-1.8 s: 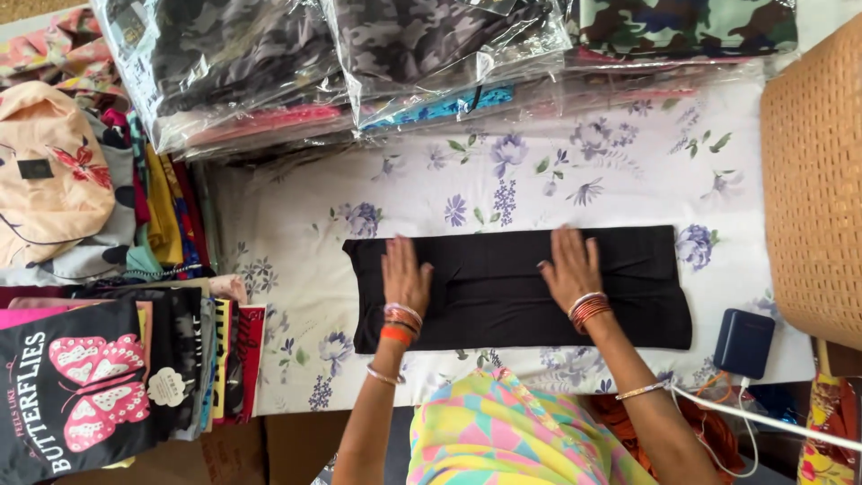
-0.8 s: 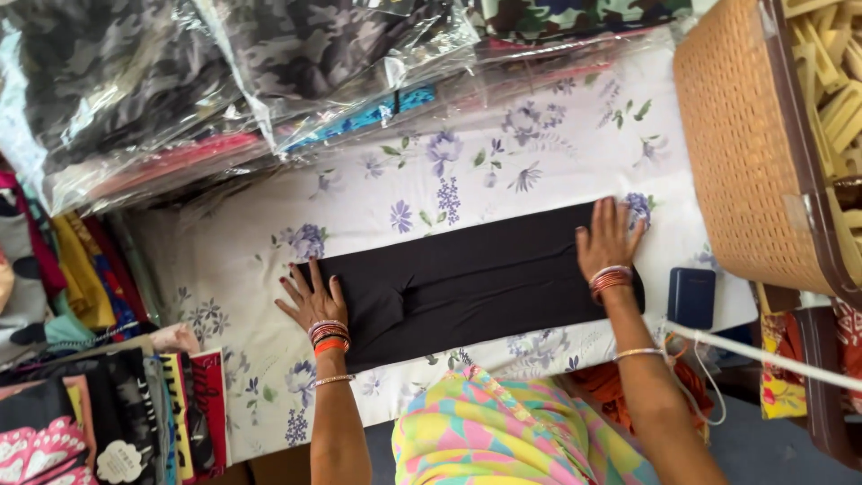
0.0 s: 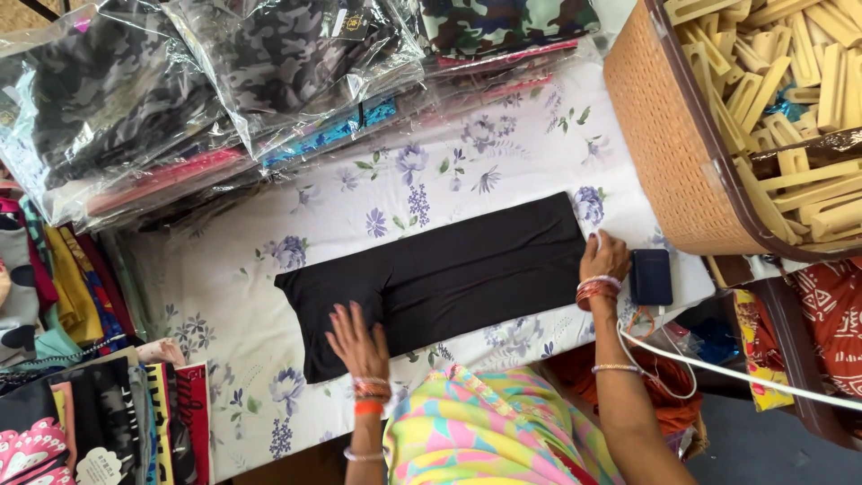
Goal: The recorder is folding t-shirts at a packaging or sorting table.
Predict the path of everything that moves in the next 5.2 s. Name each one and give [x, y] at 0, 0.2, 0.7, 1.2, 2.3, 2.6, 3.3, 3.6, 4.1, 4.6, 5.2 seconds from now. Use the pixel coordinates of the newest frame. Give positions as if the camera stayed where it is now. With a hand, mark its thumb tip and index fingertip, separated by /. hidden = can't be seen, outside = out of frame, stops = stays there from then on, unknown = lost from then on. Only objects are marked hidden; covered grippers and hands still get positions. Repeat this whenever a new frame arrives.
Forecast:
black butterfly-print t-shirt: [438, 283] [440, 284] [445, 285] [446, 290] [372, 301] [370, 303] [371, 314] [377, 319] [370, 312] [413, 305] [441, 298]
left hand: [376, 323]/[352, 302] [410, 353]/[392, 326] [414, 361]/[398, 334] [398, 307]/[405, 282] [368, 351]/[348, 334] [403, 362]/[395, 334] [346, 424]/[351, 408] [378, 411]/[383, 402] [450, 353]/[453, 330] [489, 333]/[489, 325] [429, 352]/[415, 321]
right hand: [590, 234]/[598, 228] [575, 241]/[597, 236] [570, 229]/[591, 234] [565, 231]/[578, 231] [374, 262]/[375, 247] [359, 276]/[362, 257] [315, 322]/[314, 298] [344, 310]/[340, 294] [421, 258]/[435, 237] [458, 249]/[466, 221] [485, 320]/[483, 283]

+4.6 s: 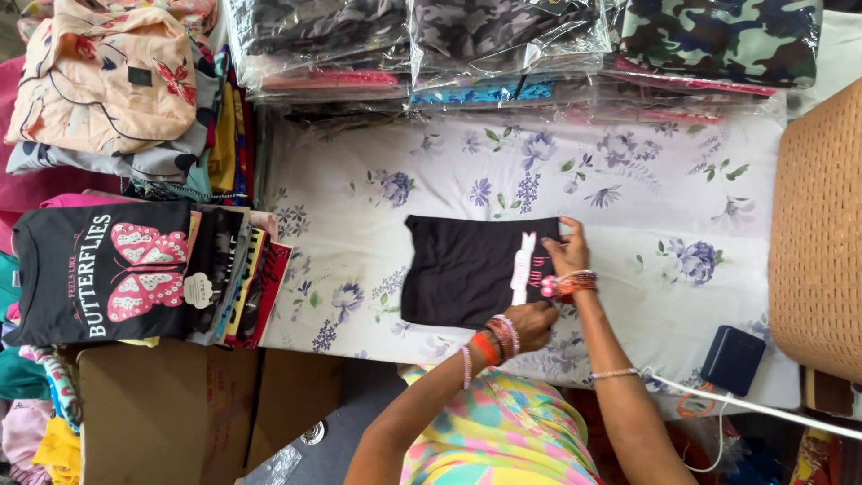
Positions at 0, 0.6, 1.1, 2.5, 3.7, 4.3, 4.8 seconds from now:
black butterfly-print t-shirt: [482, 272] [511, 277] stops
left hand: [543, 328]/[546, 320] [477, 321]/[478, 288] [457, 245]/[448, 231] [455, 259]/[442, 232] [503, 308]/[499, 273] [504, 280]/[491, 244] [445, 240]/[428, 215]
right hand: [544, 241]/[563, 220] [542, 316]/[555, 282] [558, 277]/[578, 246] [551, 241]/[566, 209] [504, 308]/[516, 271] [521, 274]/[541, 242] [559, 244]/[580, 215]

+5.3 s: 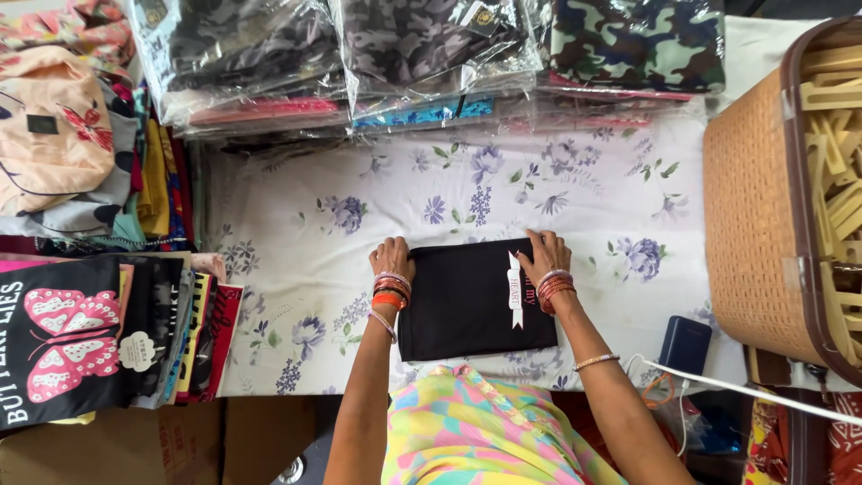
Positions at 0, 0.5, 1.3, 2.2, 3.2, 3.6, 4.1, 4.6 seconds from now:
black butterfly-print t-shirt: [475, 299] [480, 266] [473, 298] [467, 295] [480, 299] [473, 293] stops
left hand: [410, 259]/[403, 244] [404, 243]/[401, 229] [401, 351]/[417, 344] [436, 330]/[434, 300] [423, 262]/[410, 238] [461, 307]/[456, 276] [424, 347]/[418, 316] [456, 330]/[452, 295]
right hand: [519, 254]/[531, 228] [540, 236]/[551, 224] [550, 339]/[543, 330] [517, 309]/[529, 276] [522, 260]/[538, 229] [472, 304]/[475, 270] [521, 327]/[536, 293] [488, 320]/[487, 289]

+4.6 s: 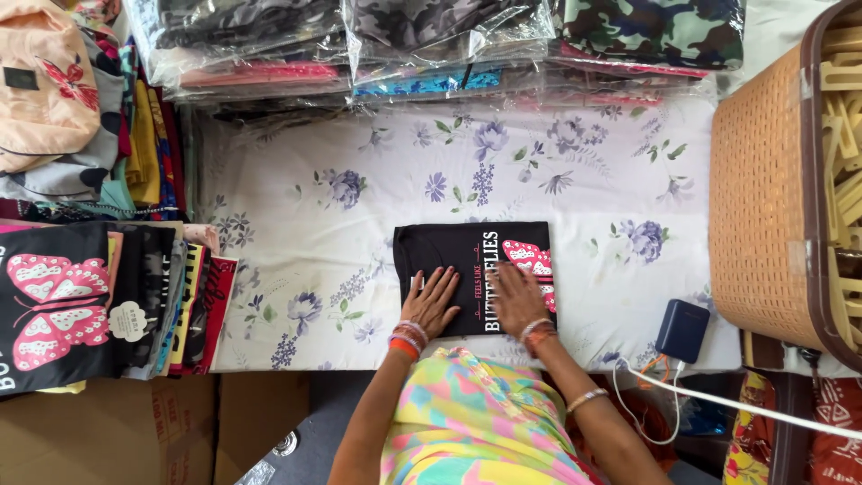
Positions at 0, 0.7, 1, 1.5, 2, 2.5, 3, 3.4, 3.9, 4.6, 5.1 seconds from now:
black butterfly-print t-shirt: [475, 279] [481, 282] [483, 279] [486, 272] [483, 268] [493, 268] [436, 252] [253, 273] outside [27, 308] [27, 308]
blue patterned garment: hidden hidden hidden outside outside outside outside outside outside [78, 408] [74, 423]
left hand: [460, 309]/[458, 274] [461, 260]/[452, 228] [441, 254]/[428, 226] [408, 274]/[390, 265] [422, 279]/[399, 273] [433, 290]/[417, 268] [372, 266]/[364, 241] [184, 298]/[170, 268] outside [72, 415]/[58, 406] [75, 424]/[80, 425]
right hand: [493, 301]/[494, 270] [508, 251]/[513, 222] [541, 242]/[559, 212] [550, 266]/[560, 240] [540, 266]/[567, 240] [542, 266]/[555, 239] [477, 244]/[476, 214] [328, 253]/[312, 216] [85, 257]/[49, 212] [380, 238]/[367, 223] [431, 247]/[428, 236]

